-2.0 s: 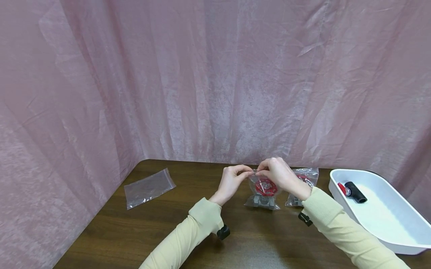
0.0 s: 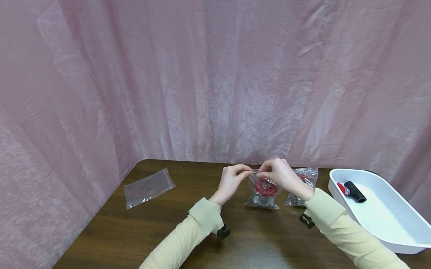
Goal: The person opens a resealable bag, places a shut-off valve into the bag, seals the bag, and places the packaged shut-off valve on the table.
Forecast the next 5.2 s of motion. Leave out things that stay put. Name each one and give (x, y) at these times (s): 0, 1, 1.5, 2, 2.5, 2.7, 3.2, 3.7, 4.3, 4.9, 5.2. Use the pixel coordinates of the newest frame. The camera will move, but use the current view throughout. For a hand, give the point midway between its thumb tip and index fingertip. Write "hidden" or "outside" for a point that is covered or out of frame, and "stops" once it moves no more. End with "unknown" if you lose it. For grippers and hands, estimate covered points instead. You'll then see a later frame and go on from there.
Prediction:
right hand: (256, 175) (256, 174) (254, 174) (256, 175) (260, 176) (260, 175) (261, 175) (263, 176) stops

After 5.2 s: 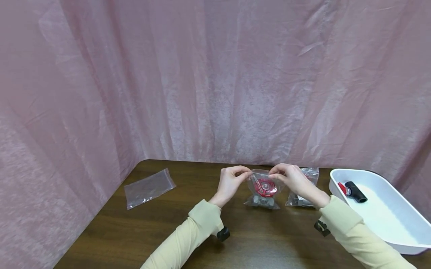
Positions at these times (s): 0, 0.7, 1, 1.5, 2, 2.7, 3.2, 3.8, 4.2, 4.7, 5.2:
left hand: (249, 172) (249, 173) (249, 172) (249, 172) (250, 173) (248, 172) (247, 171) (231, 168) (211, 167) (182, 168) (161, 175)
right hand: (267, 176) (272, 178) (271, 177) (277, 179) (277, 178) (275, 175) (271, 175) (272, 173) (272, 172) stops

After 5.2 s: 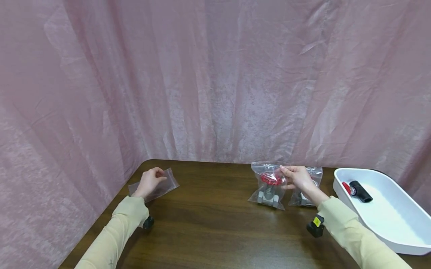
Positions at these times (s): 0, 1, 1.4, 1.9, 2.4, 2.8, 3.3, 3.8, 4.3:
empty clear resealable bag: (153, 187) (154, 188) (154, 188) (155, 189) (159, 188) (164, 185) (172, 181) (181, 176) (193, 175)
left hand: (163, 175) (154, 182) (154, 183) (154, 187) (156, 185) (160, 179) (168, 173) (178, 169) (189, 168)

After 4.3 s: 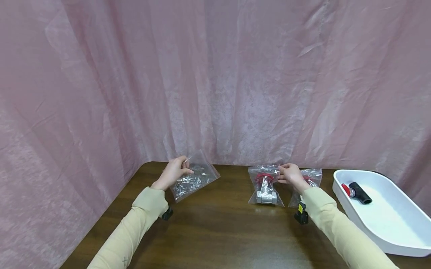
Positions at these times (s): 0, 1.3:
empty clear resealable bag: (193, 176) (230, 184)
left hand: (189, 169) (223, 176)

